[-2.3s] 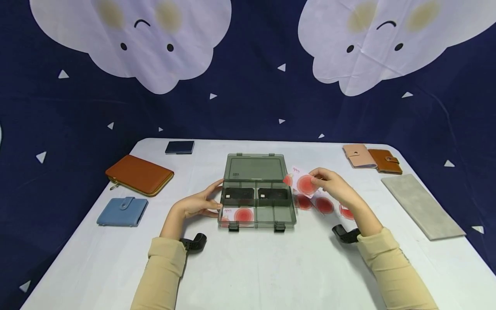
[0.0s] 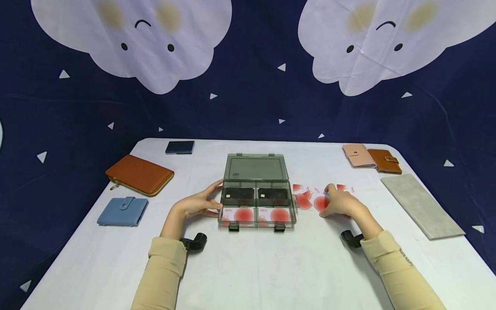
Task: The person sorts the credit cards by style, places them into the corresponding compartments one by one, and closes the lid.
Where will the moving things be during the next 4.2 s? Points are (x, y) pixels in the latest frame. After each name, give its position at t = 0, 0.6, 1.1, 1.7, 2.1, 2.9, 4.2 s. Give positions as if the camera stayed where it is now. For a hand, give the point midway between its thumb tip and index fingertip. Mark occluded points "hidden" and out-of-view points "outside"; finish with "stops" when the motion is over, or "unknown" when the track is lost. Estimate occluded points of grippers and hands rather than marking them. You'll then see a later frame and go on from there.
red and white credit card: (319, 201) (315, 190) (286, 183) (248, 211) (240, 214) stops
right hand: (324, 205) (323, 188) (296, 181) (256, 206) (249, 211) (282, 186) (317, 202)

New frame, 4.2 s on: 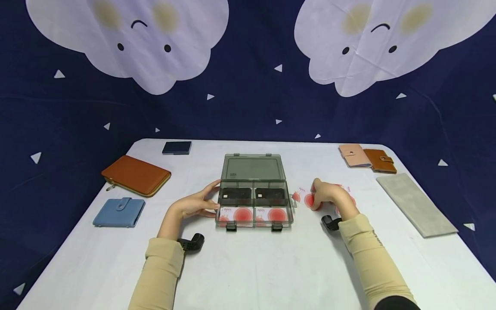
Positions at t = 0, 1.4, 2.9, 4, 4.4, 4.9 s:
red and white credit card: (305, 199) (271, 214) (271, 217) (271, 217) (271, 217) hidden
red and white credit card: (344, 197) (344, 197) (319, 192) (294, 176) (274, 208) (272, 214)
red and white credit card: (346, 212) (346, 212) (333, 206) (324, 198) stops
right hand: (314, 201) (277, 208) (324, 194) (303, 173) (280, 200) (279, 206)

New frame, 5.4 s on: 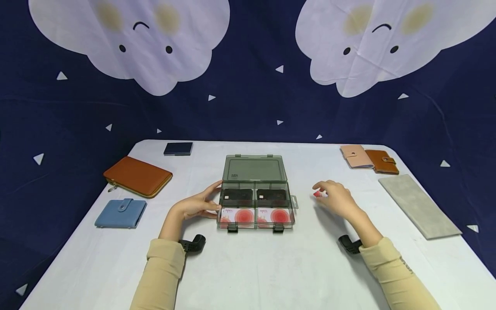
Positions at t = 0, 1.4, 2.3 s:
red and white credit card: (319, 195) (320, 192) (244, 211)
right hand: (316, 194) (325, 188) (253, 204)

